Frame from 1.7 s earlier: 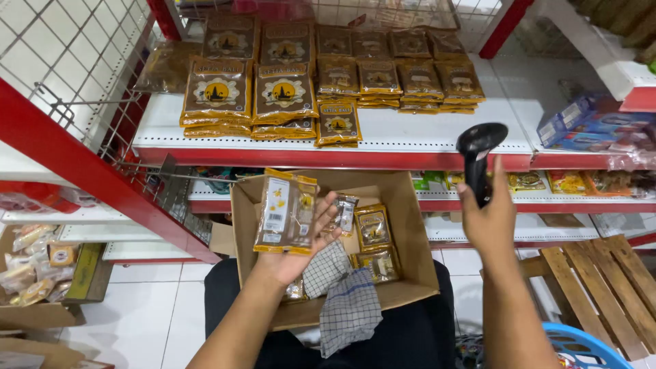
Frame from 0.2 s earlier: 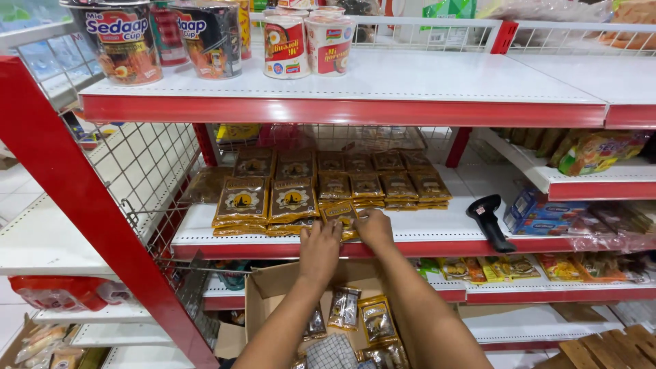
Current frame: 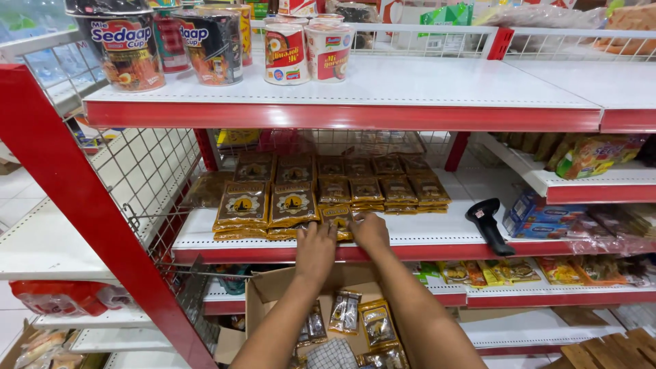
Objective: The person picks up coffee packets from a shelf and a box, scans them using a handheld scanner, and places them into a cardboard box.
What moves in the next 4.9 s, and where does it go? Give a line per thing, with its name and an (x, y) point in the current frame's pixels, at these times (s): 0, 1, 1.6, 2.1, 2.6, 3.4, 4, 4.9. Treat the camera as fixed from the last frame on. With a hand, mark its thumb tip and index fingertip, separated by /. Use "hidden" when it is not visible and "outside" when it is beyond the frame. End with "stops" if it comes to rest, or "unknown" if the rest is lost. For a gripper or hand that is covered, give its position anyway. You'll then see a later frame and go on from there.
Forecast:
checked cloth with blue stripes: hidden outside outside (373, 349) (335, 343) (348, 309) outside (347, 368)
small brown and gold Warkop coffee packet: outside outside (318, 362) (314, 353) (334, 328) (345, 363) (301, 328) (300, 329)
left hand: (328, 239)/(332, 225) (308, 360)/(307, 359) (309, 365)/(315, 348) (307, 365)/(304, 346) (314, 334)/(352, 348) (339, 348)/(367, 343) (287, 330)/(310, 324) (285, 320)/(298, 317)
right hand: (348, 223)/(356, 219) outside outside outside/(390, 361) outside (357, 364)/(358, 326) outside (492, 249)/(496, 234)

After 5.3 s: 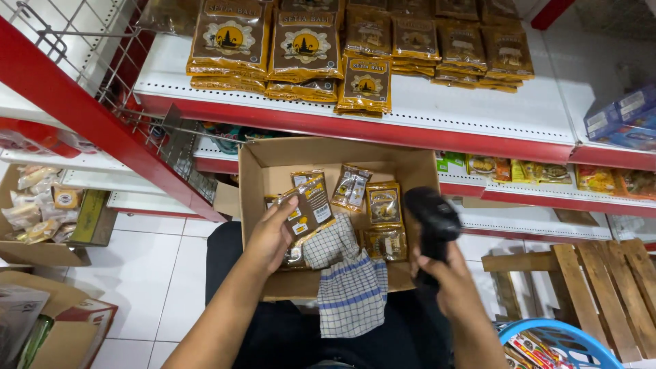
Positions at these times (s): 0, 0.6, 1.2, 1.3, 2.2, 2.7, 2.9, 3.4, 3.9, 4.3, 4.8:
black handheld barcode scanner: (434, 231) (395, 234) (554, 102) (553, 101) (562, 112) stops
small brown and gold Warkop coffee packet: (305, 210) (326, 211) (324, 230) (343, 225) (414, 146) (419, 106) (416, 99) (415, 91) (419, 87) (413, 101) (413, 101)
small brown and gold Setia Bali coffee packet: (306, 180) (306, 180) (306, 180) (306, 180) (306, 180) (306, 180) (306, 180) (306, 180) (306, 180) (306, 180) (316, 189)
left hand: (292, 199)/(308, 193) (300, 193)/(323, 192) (309, 209)/(342, 219) (336, 213)/(340, 217) (397, 167)/(389, 142) (361, 117)/(377, 87) (363, 125)/(375, 83) (370, 125)/(380, 82) (363, 116)/(371, 86) (361, 163)/(348, 160) (315, 193)/(294, 179)
right hand: (426, 262)/(429, 227) (388, 270)/(387, 259) (539, 121)/(572, 104) (540, 120)/(564, 111) (434, 164)/(430, 148) (430, 109)/(451, 89) (415, 110)/(421, 95) (407, 104)/(418, 84) (399, 113)/(396, 93) (402, 155)/(407, 156) (348, 259)/(365, 242)

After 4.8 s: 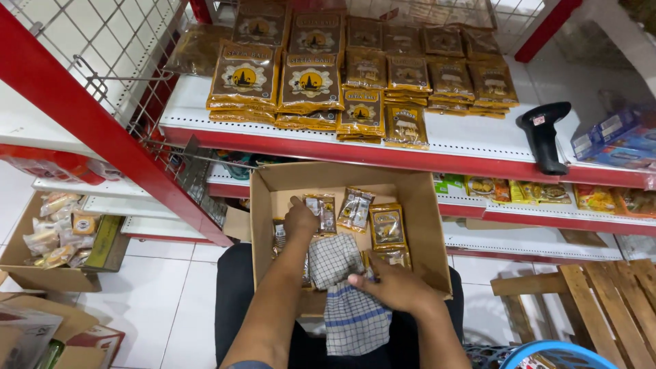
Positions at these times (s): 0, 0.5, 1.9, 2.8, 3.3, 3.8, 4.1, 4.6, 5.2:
black handheld barcode scanner: (543, 135) (543, 135) (543, 135) (543, 135) (543, 135) (543, 135) (543, 135) (549, 131) (434, 259)
checked cloth with blue stripes: (358, 316) (355, 319) (402, 309) (391, 311) (367, 315) (370, 321) stops
small brown and gold Setia Bali coffee packet: (320, 213) (331, 230) (345, 266) (342, 266) (333, 268) (360, 265) (355, 255) (318, 243) (287, 231)
left hand: (319, 216)/(298, 204) (328, 229)/(324, 229) (330, 248)/(352, 253) (301, 235)/(357, 241) (317, 238)/(339, 233) (321, 234)/(352, 234) (351, 251)/(352, 235) (311, 239)/(295, 213) (258, 219)/(298, 189)
right hand: (352, 279)/(369, 262) (365, 324)/(377, 298) (406, 307)/(405, 305) (382, 317)/(370, 308) (375, 297)/(391, 252) (378, 272)/(376, 258) (430, 221)/(430, 214) (550, 154)/(571, 138) (428, 303)/(425, 252)

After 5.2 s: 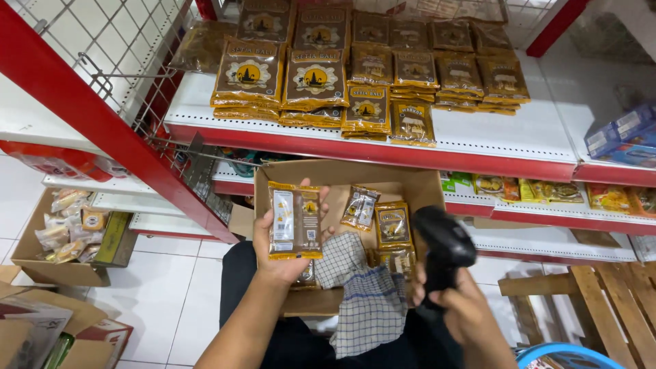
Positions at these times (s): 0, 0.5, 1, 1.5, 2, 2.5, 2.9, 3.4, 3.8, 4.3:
black handheld barcode scanner: (442, 254) (365, 291) (358, 285) (565, 142) (556, 127) (560, 136) stops
small brown and gold Setia Bali coffee packet: (295, 220) (304, 225) (312, 226) (314, 224) (340, 193) (392, 121) (379, 100) (377, 100) (376, 105) (368, 109)
left hand: (266, 209)/(306, 181) (282, 224)/(313, 179) (299, 231)/(320, 181) (307, 216)/(306, 218) (344, 198)/(322, 183) (386, 123)/(374, 99) (376, 105)/(380, 79) (368, 103)/(374, 82) (372, 107)/(373, 87) (387, 195)/(378, 194)
right hand: (434, 298)/(433, 247) (356, 321)/(357, 315) (347, 319)/(348, 316) (544, 166)/(586, 143) (542, 142)/(571, 139) (408, 115)/(407, 110) (389, 95)/(403, 87) (384, 94)/(392, 82) (383, 98)/(392, 85) (424, 178)/(422, 181)

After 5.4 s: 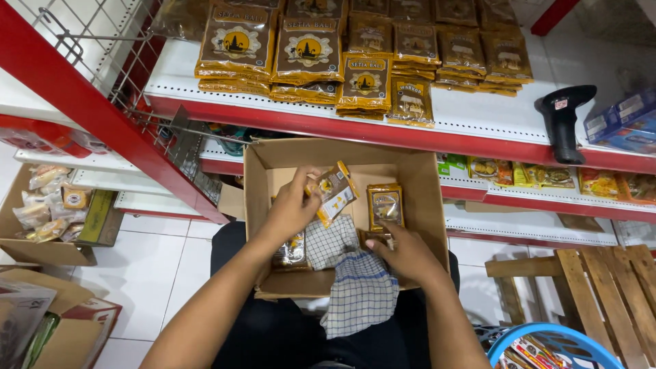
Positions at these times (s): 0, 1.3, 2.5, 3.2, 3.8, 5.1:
black handheld barcode scanner: (563, 121) (563, 121) (563, 121) (563, 121) (563, 121) (365, 252)
white cloth with dark checks: (331, 241) (352, 243) (406, 219) (324, 257) (339, 199) (347, 197)
small brown and gold Setia Bali coffee packet: (332, 193) (300, 227) (309, 242) (294, 228) (295, 224) (304, 209)
left hand: (318, 195)/(316, 174) (314, 254)/(311, 226) (306, 228)/(311, 214) (263, 208)/(322, 197) (269, 207)/(309, 203) (312, 242)/(296, 199)
right hand: (368, 244)/(378, 220) (340, 236)/(336, 221) (428, 224)/(424, 209) (350, 263)/(336, 246) (345, 210)/(351, 202) (368, 282)/(370, 254)

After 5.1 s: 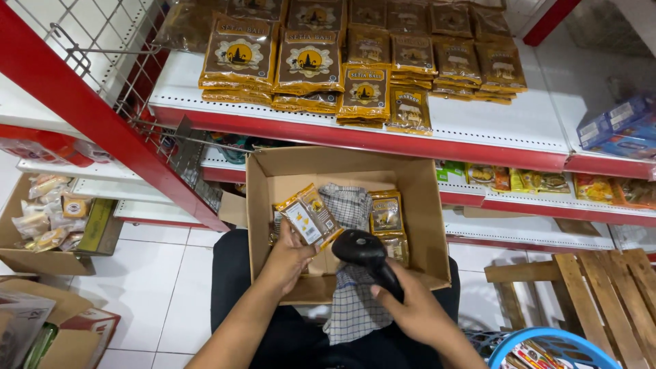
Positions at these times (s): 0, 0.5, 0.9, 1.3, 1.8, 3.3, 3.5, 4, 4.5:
black handheld barcode scanner: (369, 261) (359, 262) (526, 166) (553, 116) (558, 125) stops
small brown and gold Setia Bali coffee packet: (309, 218) (314, 220) (313, 224) (333, 237) (344, 214) (460, 116) (458, 116) (454, 125) (454, 125)
left hand: (315, 251)/(298, 208) (324, 253)/(315, 220) (319, 238)/(323, 221) (333, 238)/(338, 234) (340, 224)/(351, 219) (446, 143)/(457, 127) (444, 141)/(456, 127) (424, 210)/(429, 196) (318, 233)/(321, 231)
right hand: (373, 292)/(374, 263) (361, 291)/(363, 271) (501, 195)/(529, 169) (533, 138)/(572, 117) (480, 134)/(490, 122) (475, 120)/(484, 103) (472, 120)/(479, 107) (485, 128)/(512, 116) (381, 209)/(387, 195)

